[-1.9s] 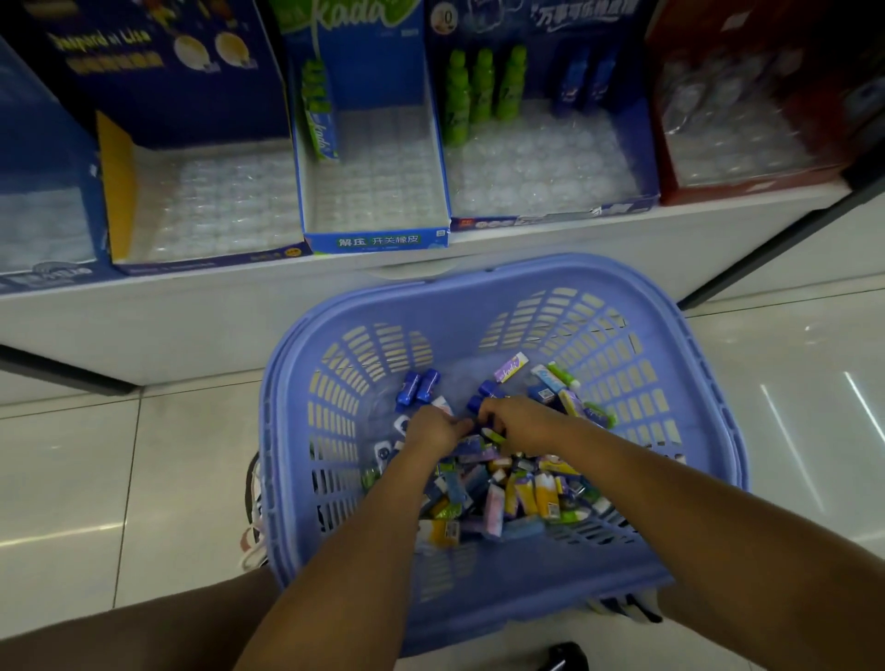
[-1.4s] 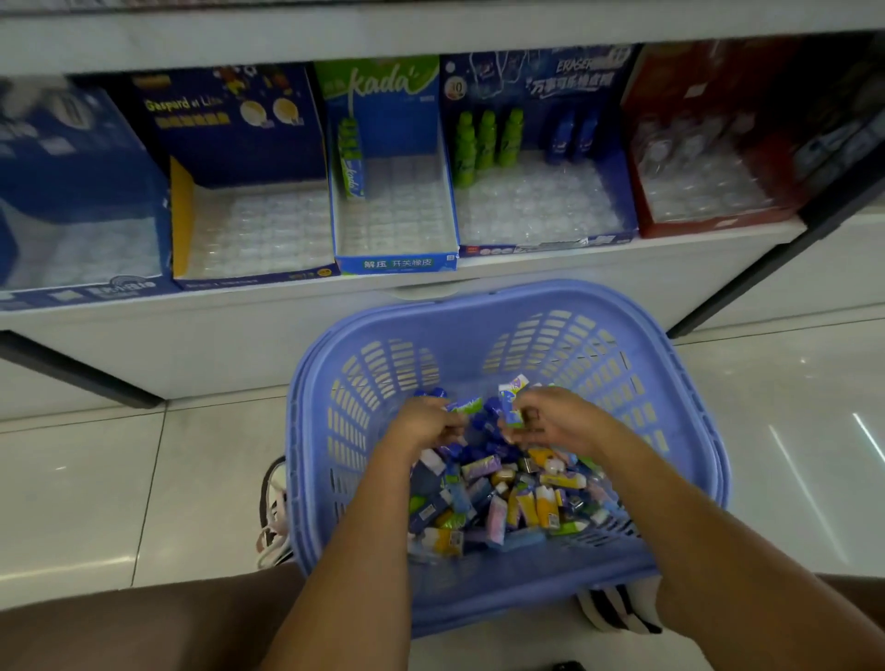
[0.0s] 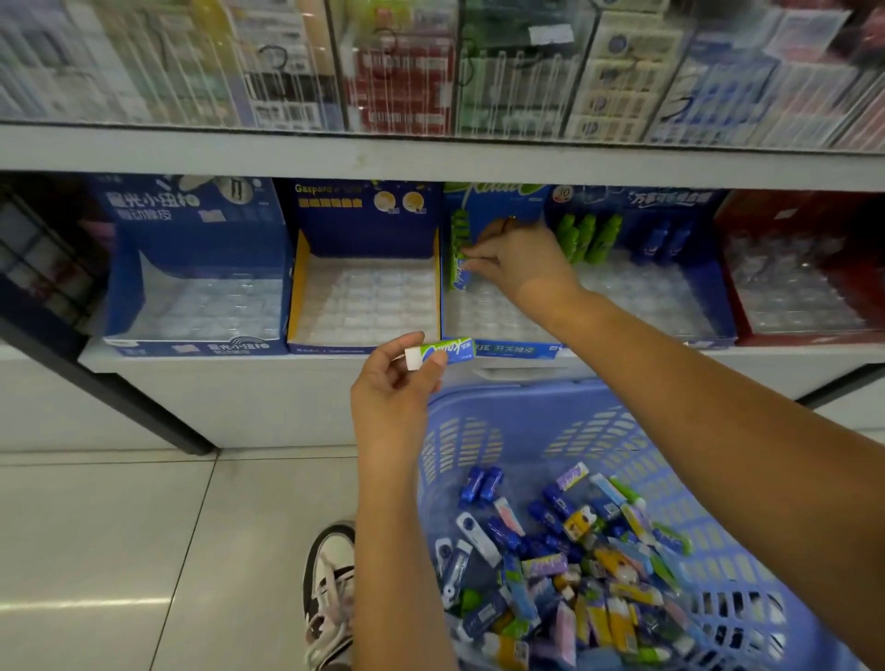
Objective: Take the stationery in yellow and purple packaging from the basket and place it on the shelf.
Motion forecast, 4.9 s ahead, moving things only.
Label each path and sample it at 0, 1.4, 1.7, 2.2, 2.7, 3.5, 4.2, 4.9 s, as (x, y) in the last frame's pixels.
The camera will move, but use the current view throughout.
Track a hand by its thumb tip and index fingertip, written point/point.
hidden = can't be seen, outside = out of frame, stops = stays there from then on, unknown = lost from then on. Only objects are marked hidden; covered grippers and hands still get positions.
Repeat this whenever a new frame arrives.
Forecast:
green and blue Kada eraser: (441, 353) (464, 273) (461, 278) stops
yellow and white carton-shaped eraser: (617, 564) (617, 564) (617, 564) (617, 564) (629, 568) (648, 573) (768, 336) (562, 257)
yellow and purple Kada eraser: hidden hidden hidden hidden hidden hidden (619, 410) (399, 339)
left hand: (439, 349)/(427, 334) (532, 376)/(506, 322) (531, 376)/(506, 319) (538, 440)/(534, 468) (542, 639)/(533, 626) (600, 611)/(603, 602) (641, 384)/(668, 391) (422, 318)/(443, 323)
right hand: (465, 256)/(464, 245) (463, 273)/(467, 257) (464, 273)/(466, 264) (576, 394)/(592, 411) (603, 628)/(583, 586) (648, 563)/(624, 546) (787, 335)/(799, 316) (582, 261)/(594, 240)

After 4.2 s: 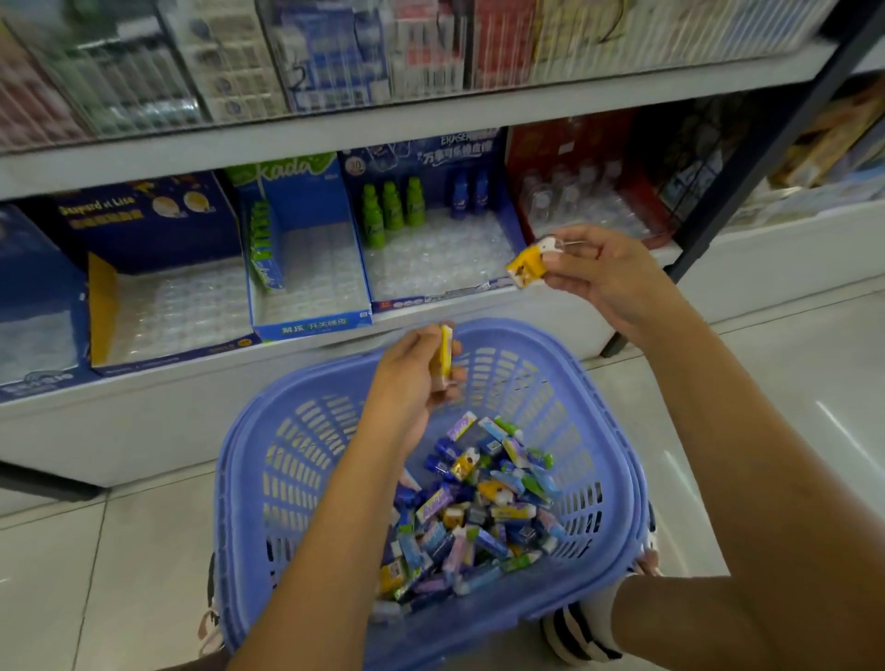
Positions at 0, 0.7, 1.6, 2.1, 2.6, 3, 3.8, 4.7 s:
yellow and white carton-shaped eraser: (532, 261) (314, 228) (228, 250) stops
yellow and purple Kada eraser: (442, 356) (197, 335) (156, 340) (149, 322) (293, 262) (332, 203) (335, 211) (329, 211)
left hand: (435, 329)/(456, 329) (203, 313)/(222, 314) (153, 329)/(168, 323) (157, 322)/(154, 295) (301, 288)/(267, 248) (331, 325)/(324, 292) (338, 330)/(326, 295) (439, 531)/(449, 500)
right hand: (544, 257)/(547, 239) (333, 229)/(336, 207) (222, 228)/(230, 225) (184, 247)/(201, 258) (297, 253)/(290, 242) (325, 185)/(337, 192) (330, 198)/(334, 190) (504, 479)/(508, 474)

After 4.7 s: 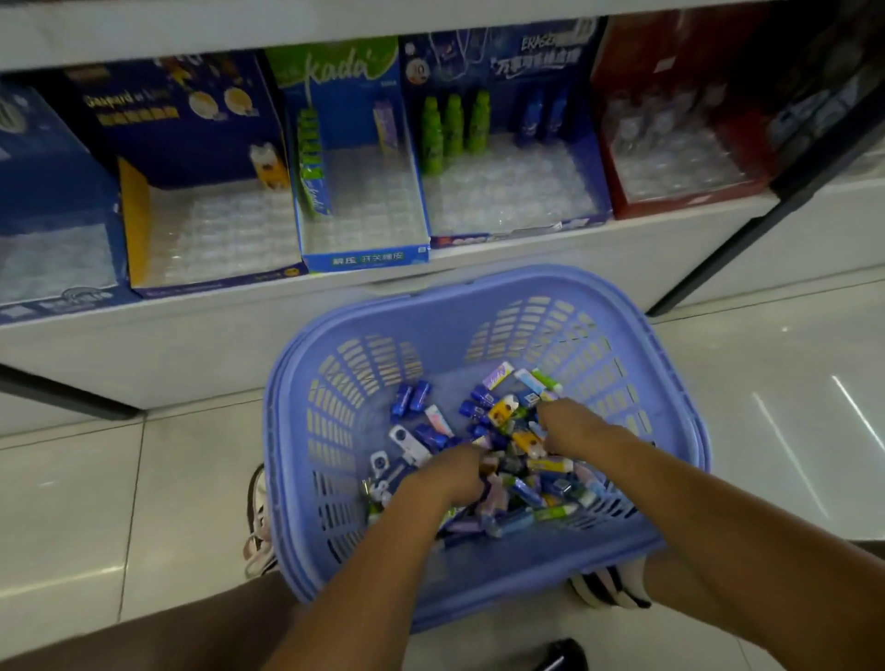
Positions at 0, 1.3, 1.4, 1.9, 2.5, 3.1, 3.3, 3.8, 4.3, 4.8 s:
pink and light-blue Kada eraser: hidden (448, 210) (416, 163) (368, 120) (362, 131) stops
yellow and purple Kada eraser: hidden (384, 273) (366, 266) (359, 253) (358, 241) (389, 136) (388, 120) (385, 126) (387, 140) (388, 136)
left hand: (476, 479)/(485, 450) (369, 255)/(409, 278) (352, 247)/(391, 263) (353, 251)/(372, 244) (358, 242)/(364, 232) (404, 232)/(370, 189) (411, 254)/(385, 211) (410, 257)/(386, 212) (413, 255)/(389, 212) (491, 459)/(480, 468)
right hand: (544, 434)/(548, 430) (464, 210)/(462, 178) (429, 167)/(429, 144) (368, 103)/(368, 96) (344, 94)/(358, 90) (406, 112)/(402, 104) (392, 95)/(389, 91) (383, 93)/(376, 83) (383, 116)/(380, 110) (542, 418)/(545, 407)

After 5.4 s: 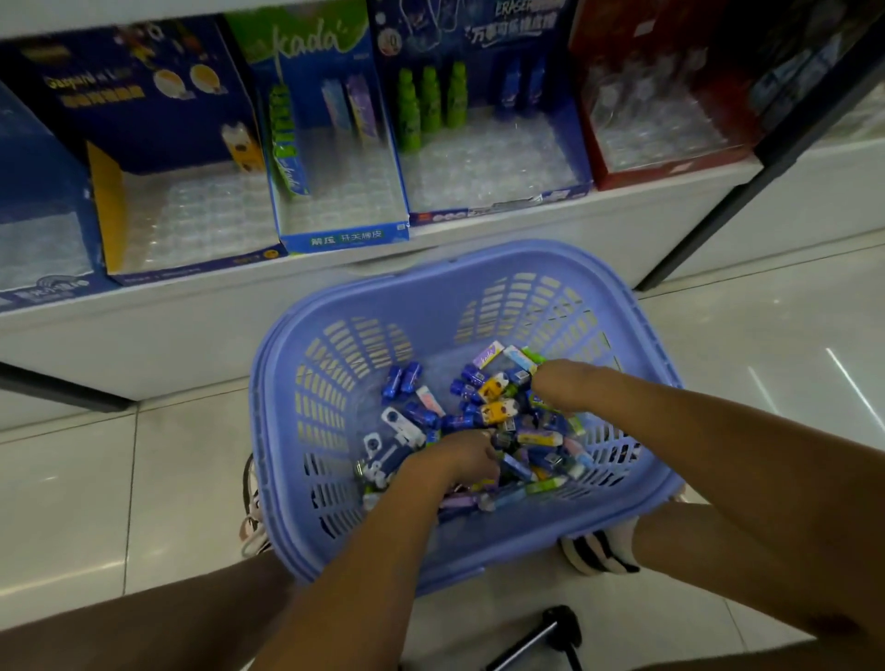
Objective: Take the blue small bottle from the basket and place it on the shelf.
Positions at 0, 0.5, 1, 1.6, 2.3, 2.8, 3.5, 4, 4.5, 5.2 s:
green and blue Kada eraser: (527, 408) (500, 397) (459, 384) (394, 279) (278, 258) (245, 254) (303, 186) (305, 178) (301, 200) (295, 202)
green and blue Kada eraser: (567, 388) (567, 388) (525, 342) (442, 251) (290, 129) (291, 181) stops
left hand: (492, 470)/(488, 473) (519, 407)/(520, 409) (446, 360)/(471, 395) (430, 264)/(417, 295) (250, 237)/(291, 211) (224, 240)/(238, 217) (287, 213)/(283, 200) (323, 242)/(309, 213) (313, 231)/(317, 221) (449, 416)/(453, 422)
right hand: (558, 401)/(553, 407) (496, 387)/(497, 390) (555, 387)/(535, 366) (447, 258)/(438, 238) (289, 104)/(286, 83) (294, 179)/(296, 164) (307, 169)/(300, 151) (285, 164)/(283, 143) (287, 184)/(284, 165) (470, 378)/(468, 377)

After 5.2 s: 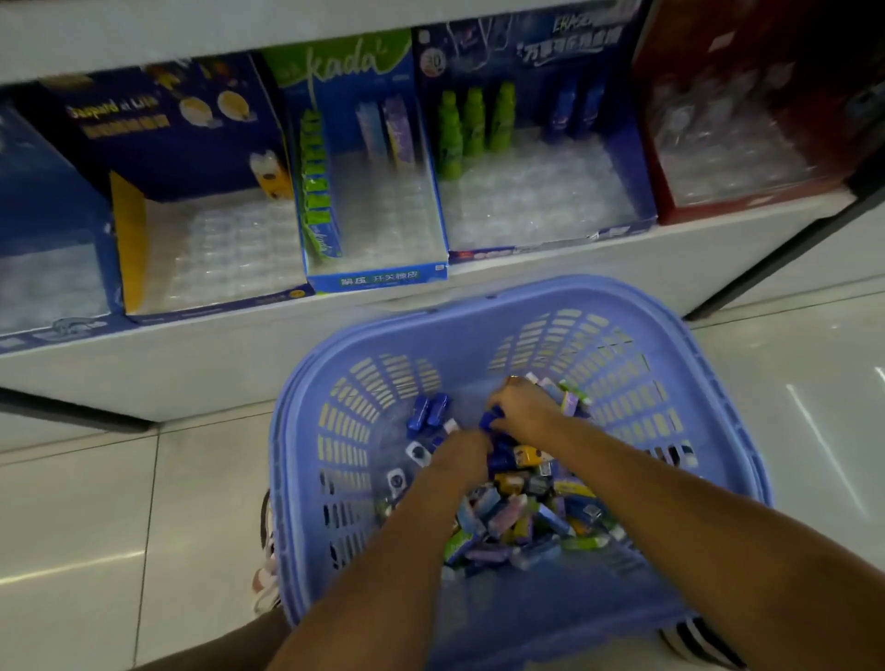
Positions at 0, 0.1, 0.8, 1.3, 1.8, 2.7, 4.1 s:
small blue bottle-shaped eraser: (492, 419) (490, 422) (516, 373) (572, 246) (555, 106) (530, 117) (532, 112)
small blue bottle-shaped eraser: (498, 458) (498, 458) (480, 400) (505, 278) (508, 256) (500, 237) (572, 172)
left hand: (478, 456)/(482, 462) (480, 453)/(479, 454) (501, 369)/(510, 387) (564, 279)/(559, 306) (493, 227)/(544, 241) (493, 243)/(506, 227) (583, 191)/(564, 166)
right hand: (502, 414)/(499, 412) (503, 420)/(500, 411) (522, 370)/(512, 375) (568, 239)/(556, 230) (550, 87)/(560, 57) (519, 116)/(533, 81) (590, 161)/(584, 137)

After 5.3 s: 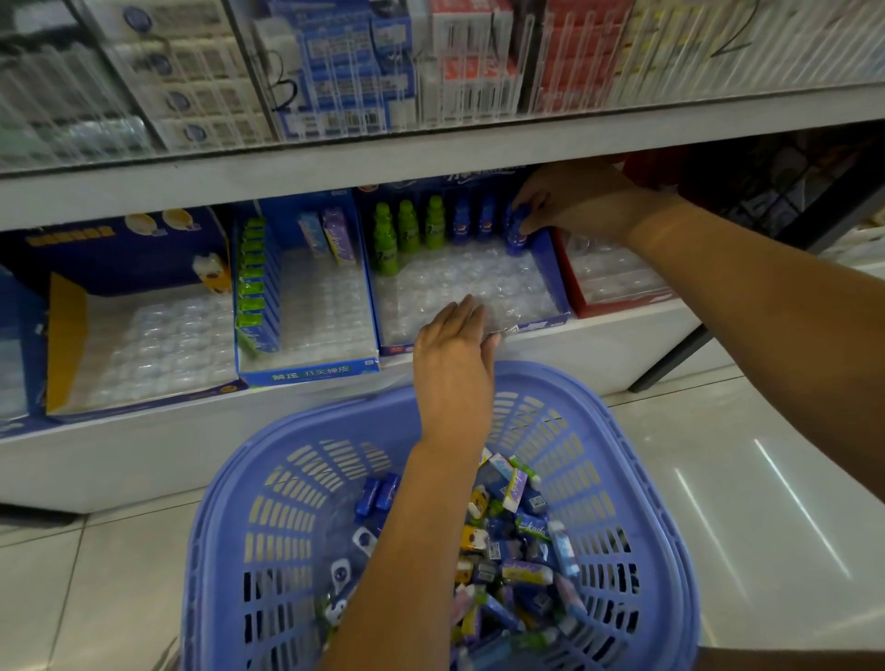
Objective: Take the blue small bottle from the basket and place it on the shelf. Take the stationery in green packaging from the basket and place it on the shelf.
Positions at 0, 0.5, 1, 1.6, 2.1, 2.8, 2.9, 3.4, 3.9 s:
green and blue Kada eraser: hidden hidden hidden (432, 500) (341, 494) (398, 448) (404, 433) (317, 375) (241, 371)
pink and light-blue Kada eraser: (405, 530) (405, 530) (405, 530) (406, 523) (406, 518) (422, 478) (438, 470) (383, 388) (296, 238)
left hand: (490, 332)/(477, 298) (479, 351)/(478, 345) (416, 618)/(422, 558) (437, 525)/(425, 537) (349, 505)/(353, 524) (425, 452)/(437, 465) (440, 444)/(453, 447) (374, 378)/(372, 406) (190, 337)/(268, 367)
right hand: (519, 232)/(512, 206) (504, 247)/(510, 223) (542, 534)/(545, 552) (433, 508)/(438, 508) (414, 525)/(401, 486) (427, 487)/(421, 469) (444, 475)/(431, 463) (396, 367)/(393, 347) (304, 220)/(306, 209)

